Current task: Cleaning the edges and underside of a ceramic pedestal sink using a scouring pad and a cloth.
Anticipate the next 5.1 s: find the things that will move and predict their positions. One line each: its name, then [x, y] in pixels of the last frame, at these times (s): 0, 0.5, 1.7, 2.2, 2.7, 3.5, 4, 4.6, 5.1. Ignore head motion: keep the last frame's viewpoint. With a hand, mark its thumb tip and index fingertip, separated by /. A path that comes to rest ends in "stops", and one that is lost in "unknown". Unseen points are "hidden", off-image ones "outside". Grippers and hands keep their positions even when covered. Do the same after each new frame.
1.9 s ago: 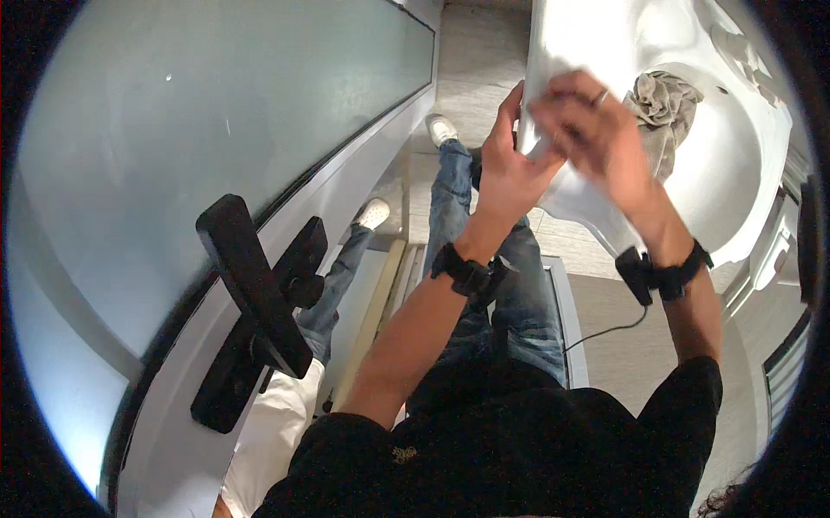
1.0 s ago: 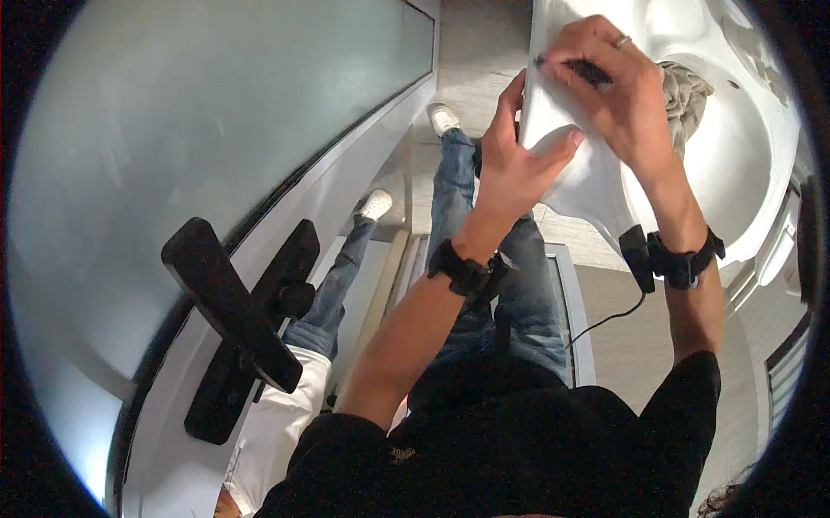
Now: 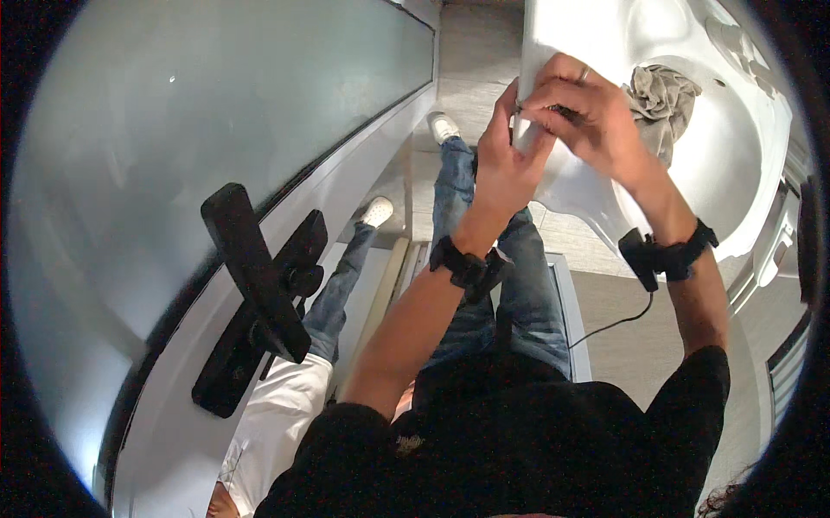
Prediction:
dark steel wool scouring pad: [560, 113] hidden [563, 11] stops
left hand: [552, 131]/[513, 82] [532, 103]/[509, 67] [523, 115]/[491, 70] [522, 116]/[496, 73] [526, 112]/[496, 66] [528, 105]/[502, 59] [520, 118]/[495, 64] [520, 115]/[496, 54] [522, 118]/[498, 56]
right hand: [533, 115]/[534, 103] outside outside stops

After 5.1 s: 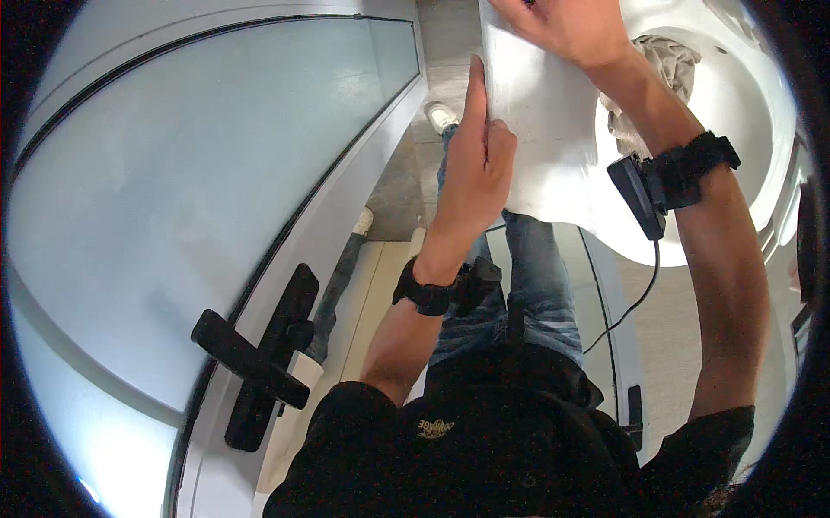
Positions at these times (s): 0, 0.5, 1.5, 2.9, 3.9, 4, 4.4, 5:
left hand: [500, 120]/[467, 56] [496, 127]/[469, 61] [499, 127]/[473, 57] [490, 88]/[472, 26] [492, 97]/[473, 27] [493, 100]/[474, 31] [497, 76]/[482, 13] [499, 96]/[469, 30]

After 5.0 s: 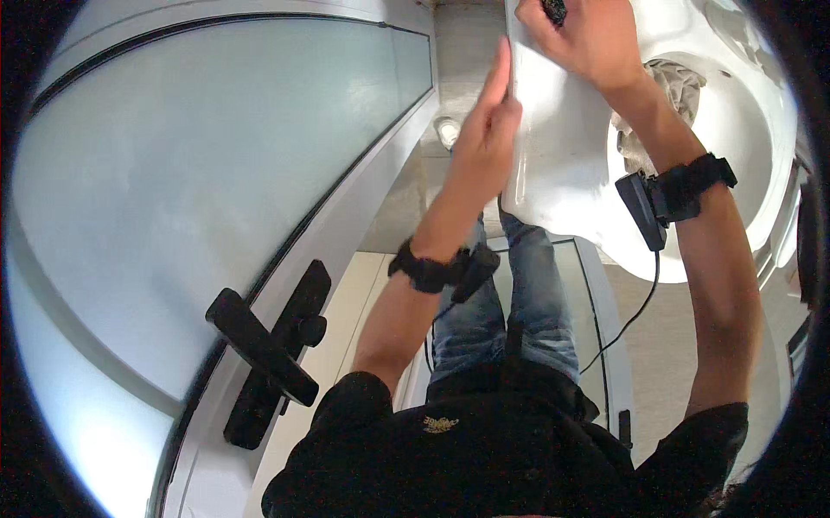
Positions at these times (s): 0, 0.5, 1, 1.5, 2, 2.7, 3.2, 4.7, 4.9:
dark steel wool scouring pad: [554, 12] [557, 11] [549, 7] [553, 6] [550, 8] [547, 7] [553, 11] outside outside
left hand: [518, 104]/[494, 40] [519, 66]/[501, 5] [519, 70]/[499, 12] [519, 60]/[500, 5] [520, 63]/[500, 3] [520, 64]/[494, 9] [527, 69]/[501, 4] outside outside
right hand: [539, 1]/outside outside [534, 1]/outside outside outside [533, 3]/outside [532, 1]/outside outside outside

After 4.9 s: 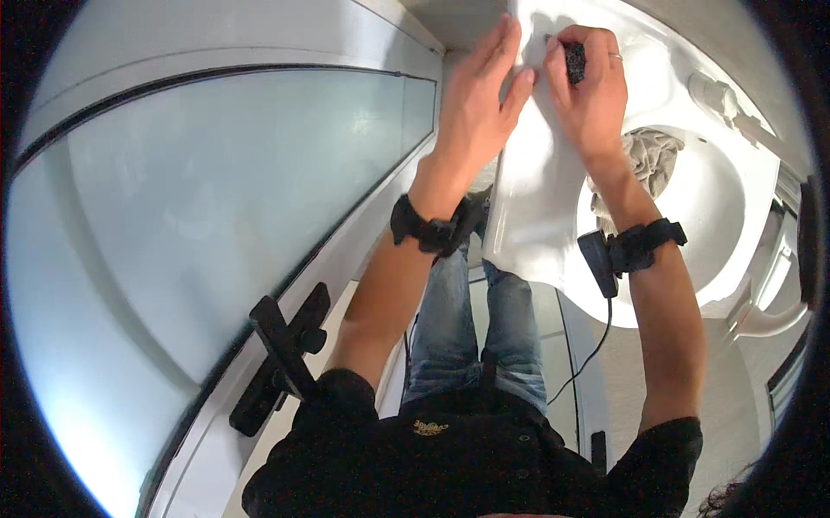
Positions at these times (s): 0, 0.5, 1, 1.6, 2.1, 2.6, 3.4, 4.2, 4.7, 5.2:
dark steel wool scouring pad: [573, 62] [569, 64] [567, 65] [561, 67] [561, 68] [563, 66] [532, 66] [537, 33] [544, 66] [545, 58]
left hand: [532, 75]/[512, 18] [530, 66]/[513, 18] [529, 20]/outside [530, 20]/outside [531, 23]/outside [520, 53]/[498, 14] [536, 206]/[500, 140] [538, 179]/[496, 132] [535, 176]/[495, 129] [530, 175]/[494, 129]
right hand: [549, 48]/[564, 37] [548, 51]/[561, 41] [545, 50]/[558, 41] [538, 55]/[550, 43] [541, 56]/[551, 46] [541, 53]/[551, 44] [533, 71]/[523, 62] [518, 33]/[523, 32] [519, 65]/[516, 58] [514, 51]/[515, 49]

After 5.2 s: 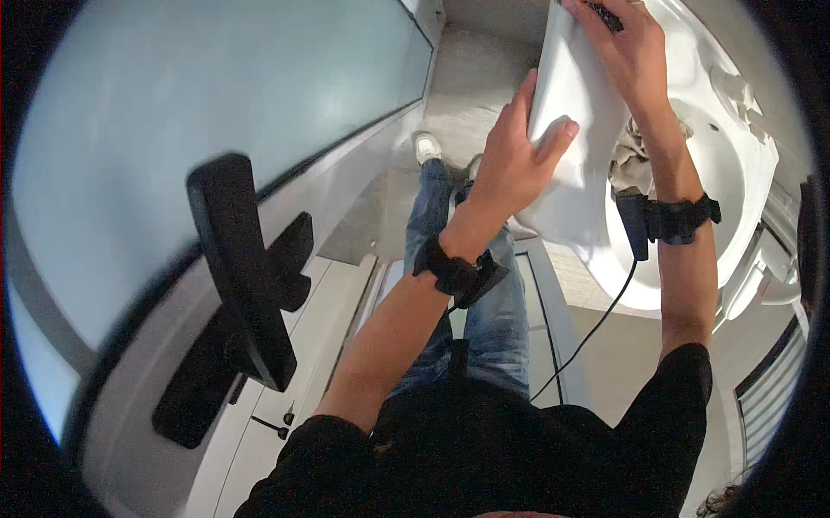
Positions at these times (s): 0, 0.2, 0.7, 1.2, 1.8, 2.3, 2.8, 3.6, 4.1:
dark steel wool scouring pad: [606, 17] [594, 88] [574, 193] [630, 261] [633, 266] [595, 232] [539, 140] [516, 160] [515, 163]
left hand: [572, 125]/[532, 79] [566, 151]/[528, 93] [520, 197]/[516, 139] [546, 101]/[527, 57] [517, 146]/[512, 92] [502, 172]/[505, 115] [498, 175]/[511, 103] [479, 194]/[504, 135] [487, 165]/[508, 103]
right hand: [577, 3]/[578, 2] [568, 78]/[566, 68] [566, 187]/[571, 177] [633, 247]/[637, 244] [633, 253]/[637, 247] [591, 221]/[604, 210] [534, 144]/[543, 131] [517, 174]/[525, 158] [513, 173]/[524, 160]

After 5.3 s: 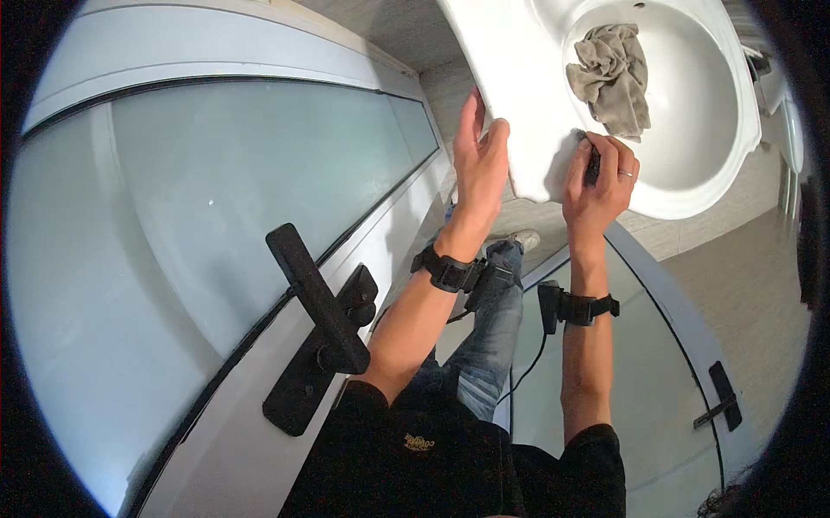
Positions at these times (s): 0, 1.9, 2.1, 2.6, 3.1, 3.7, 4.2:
dark steel wool scouring pad: [590, 162] [652, 201] [670, 223] [670, 228] [519, 210] [519, 200] [494, 215]
left hand: [504, 120]/[482, 87] [488, 189]/[465, 118] [482, 222]/[460, 136] [510, 185]/[480, 161] [546, 178]/[493, 140] [552, 177]/[511, 151] [548, 196]/[505, 170]
right hand: [584, 145]/[587, 135] [641, 181]/[648, 171] [673, 211]/[676, 197] [661, 218]/[676, 211] [515, 201]/[513, 208] [513, 201]/[494, 203] [505, 221]/[495, 224]

